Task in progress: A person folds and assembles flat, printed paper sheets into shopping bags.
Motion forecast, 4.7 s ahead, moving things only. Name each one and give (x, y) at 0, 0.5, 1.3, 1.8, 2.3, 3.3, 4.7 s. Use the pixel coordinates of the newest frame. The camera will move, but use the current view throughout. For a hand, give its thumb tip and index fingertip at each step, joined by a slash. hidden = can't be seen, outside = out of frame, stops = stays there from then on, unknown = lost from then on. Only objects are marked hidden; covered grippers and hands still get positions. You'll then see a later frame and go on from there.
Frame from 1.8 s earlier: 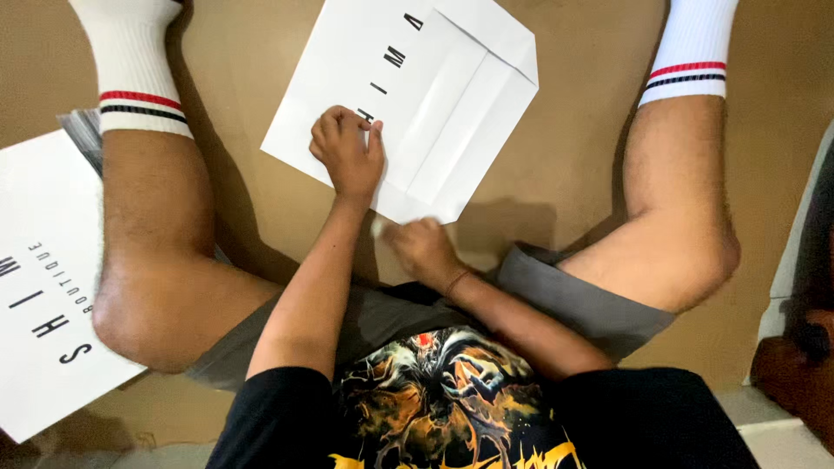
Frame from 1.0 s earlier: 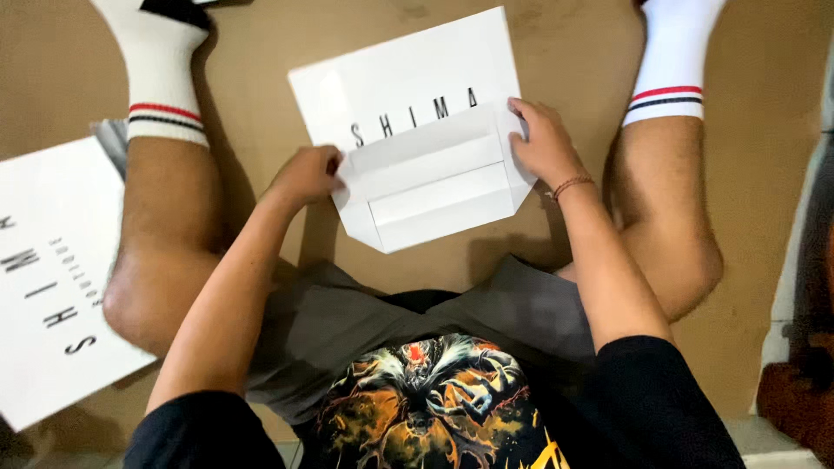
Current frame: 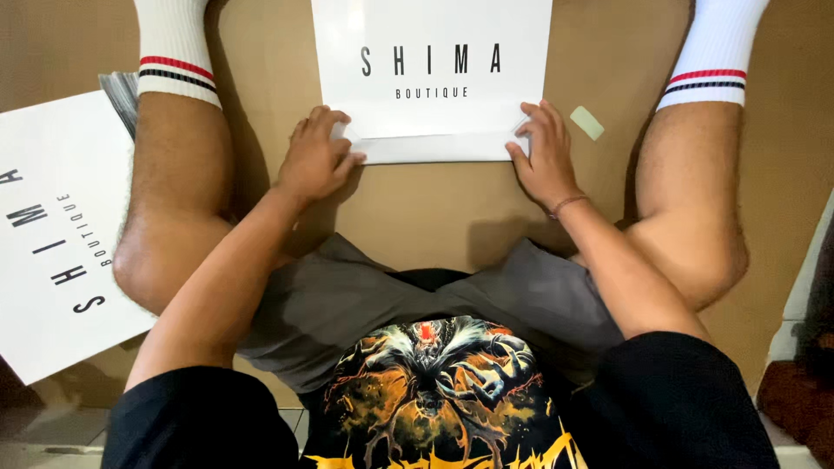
white SHIMA paper bag: (433, 68) (440, 76) (408, 110) outside outside stops
white SHIMA paper bag: (55, 234) (55, 234) (55, 234) (55, 234) (55, 234) (78, 233) (62, 256)
left hand: (364, 162)/(350, 158) (409, 153)/(374, 108) (345, 104)/(313, 110) outside (39, 323)/outside (123, 302)/(157, 294) (44, 346)/(27, 414)
right hand: (504, 147)/(518, 140) (421, 157)/(437, 116) (516, 140)/(524, 117) outside (439, 177)/(450, 177) stops

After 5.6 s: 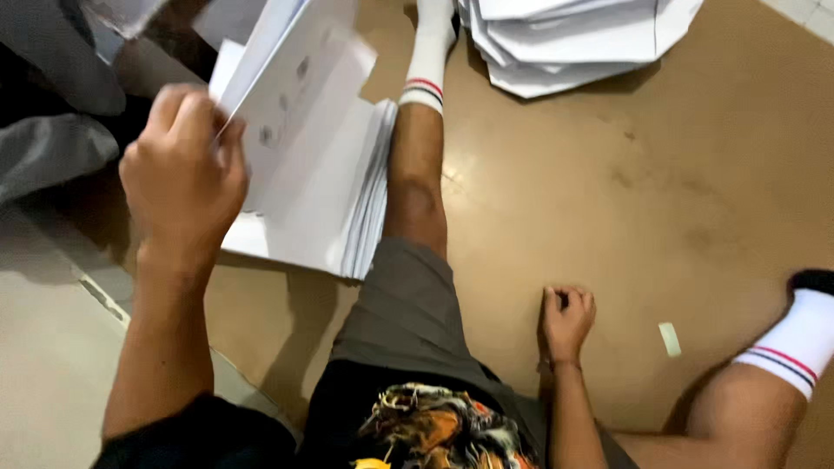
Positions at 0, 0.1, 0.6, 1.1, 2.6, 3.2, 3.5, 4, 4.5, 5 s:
white SHIMA paper bag: (293, 98) (345, 72) (627, 214) (536, 248) (550, 234) (545, 237) (548, 231) (745, 233) (724, 239) (743, 232)
small pale green creasing tool: (670, 339) (670, 339) (670, 339) (670, 339) hidden (620, 317) (625, 282) (652, 289) (692, 300) (761, 319)
left hand: (234, 131)/(208, 141) (281, 116)/(268, 113) (540, 177)/(545, 164) (606, 266)/(629, 256) (617, 264)/(644, 259) (614, 275)/(637, 244) (632, 279)/(624, 270) (705, 354)/(789, 285) (646, 273)/(727, 262) (618, 288)/(616, 262)
right hand: (550, 291)/(553, 294) (551, 291)/(556, 290) (687, 279)/(721, 281) (590, 298)/(608, 284) (673, 325)/(661, 315) (645, 322)/(624, 315) (613, 284)/(632, 285) (684, 339)/(735, 302) (693, 330)/(765, 314) (707, 327)/(732, 326)

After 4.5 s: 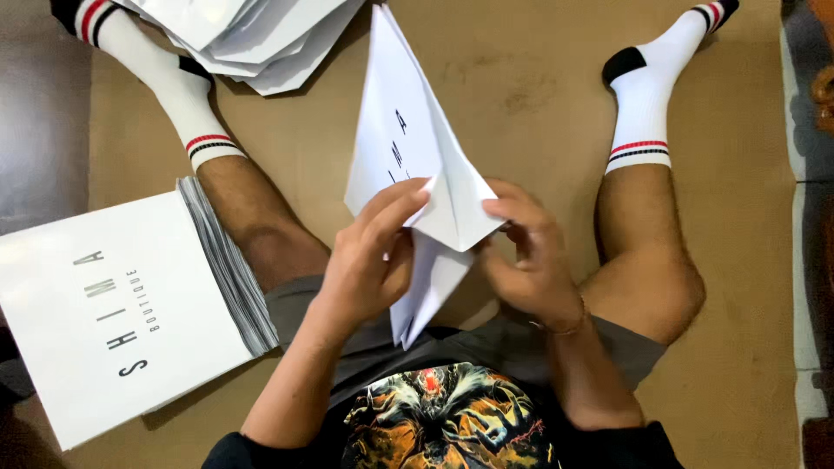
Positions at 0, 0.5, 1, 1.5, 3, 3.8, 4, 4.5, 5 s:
white SHIMA paper bag: (407, 169) (419, 153) (421, 165) (423, 146) (406, 149) (405, 149) (406, 148) (404, 152) (423, 157)
small pale green creasing tool: (504, 195) (520, 193) (520, 193) (520, 193) (520, 193) (494, 176) (483, 162) (462, 249) hidden
left hand: (399, 229)/(422, 187) (390, 256)/(362, 242) (407, 256)/(414, 232) (453, 210)/(447, 162) (475, 207)/(472, 180) (475, 210)/(470, 177) (486, 220)/(471, 177) (427, 235)/(422, 181) (434, 256)/(448, 238)
right hand: (473, 244)/(490, 202) (476, 236)/(482, 227) (465, 245)/(447, 225) (490, 185)/(484, 177) (484, 226)/(492, 212) (509, 207)/(500, 197) (499, 181)/(493, 177) (475, 265)/(462, 258) (448, 224)/(482, 203)

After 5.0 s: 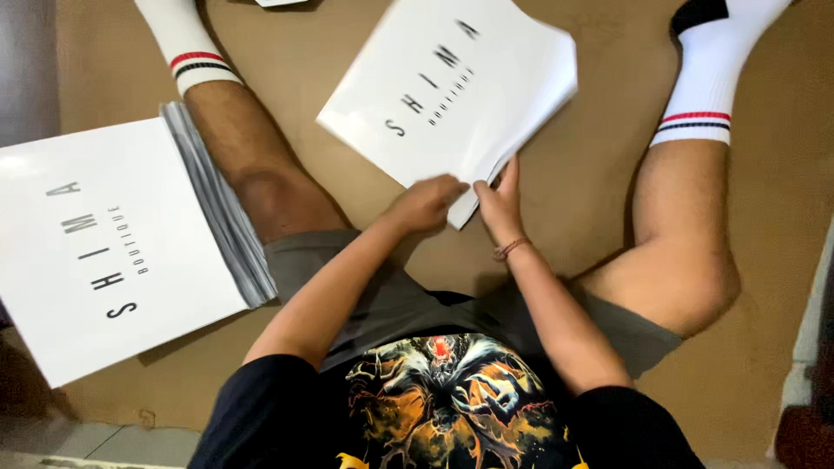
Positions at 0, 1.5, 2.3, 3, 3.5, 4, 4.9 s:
white SHIMA paper bag: (450, 91) (419, 86) (416, 83) (425, 47) (457, 51) (439, 50) (472, 38)
small pale green creasing tool: hidden (498, 206) (519, 155) hidden hidden (551, 156) (551, 156)
left hand: (448, 206)/(465, 187) (471, 181)/(446, 128) (469, 177)/(443, 121) (508, 208)/(477, 122) (477, 211)/(481, 122) (460, 215)/(454, 118) (412, 208)/(453, 197)
right hand: (471, 172)/(510, 152) (495, 207)/(501, 182) (515, 161)/(523, 165) (528, 158)/(534, 129) (470, 215)/(527, 121) (490, 183)/(499, 120) (525, 131)/(574, 154)

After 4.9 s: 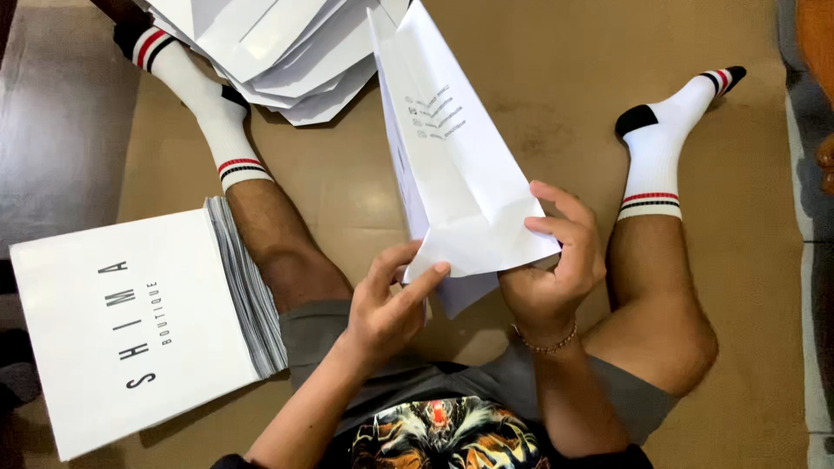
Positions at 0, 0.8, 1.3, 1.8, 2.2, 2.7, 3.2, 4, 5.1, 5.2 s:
white SHIMA paper bag: (450, 156) (405, 173) (445, 175) (426, 187) (413, 197) (416, 194) (414, 192) (413, 194) (466, 187) (468, 188)
small pale green creasing tool: (529, 237) (529, 237) (529, 237) (529, 237) (529, 237) (529, 237) (529, 237) (453, 288) (497, 294) (497, 294)
left hand: (410, 279)/(442, 269) (391, 266)/(387, 221) (428, 250)/(428, 248) (449, 243)/(415, 226) (480, 247)/(477, 228) (479, 249)/(479, 224) (479, 247)/(476, 222) (464, 250)/(474, 217) (393, 195)/(388, 185) (434, 209)/(410, 178)
right hand: (492, 217)/(529, 233) (482, 246)/(480, 230) (468, 256)/(459, 251) (498, 242)/(502, 243) (484, 258)/(485, 253) (496, 258)/(494, 254) (497, 262)/(503, 257) (467, 303)/(452, 292) (537, 223)/(536, 223) (521, 226)/(536, 208)

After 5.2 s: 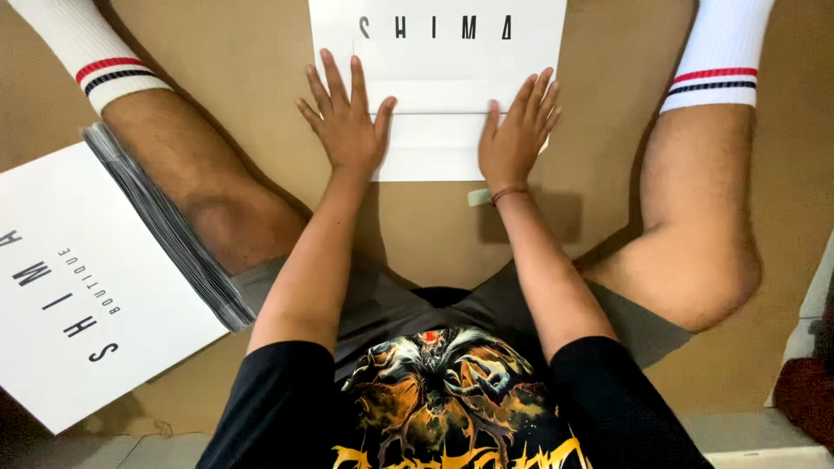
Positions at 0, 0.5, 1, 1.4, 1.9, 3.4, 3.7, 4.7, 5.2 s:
white SHIMA paper bag: (437, 59) (409, 83) (405, 79) (414, 82) (424, 83) (414, 82) (412, 84) (423, 62) (415, 58)
small pale green creasing tool: (480, 197) (480, 197) (487, 155) (523, 14) (390, 227) (568, 109) stops
left hand: (394, 96)/(355, 54) (395, 110)/(369, 94) (385, 101)/(367, 105) (397, 116)/(386, 129) (399, 117)/(388, 117) (351, 211)/(336, 157) (347, 205)/(332, 169) (392, 149)/(351, 109) (363, 129)/(328, 102)
right hand: (508, 105)/(528, 77) (479, 95)/(503, 44) (481, 169)/(480, 167) (525, 36)/(520, 29) (404, 235)/(399, 234) (491, 183)/(509, 153) (489, 201)/(493, 154) (400, 150)/(416, 112) (508, 133)/(516, 102)

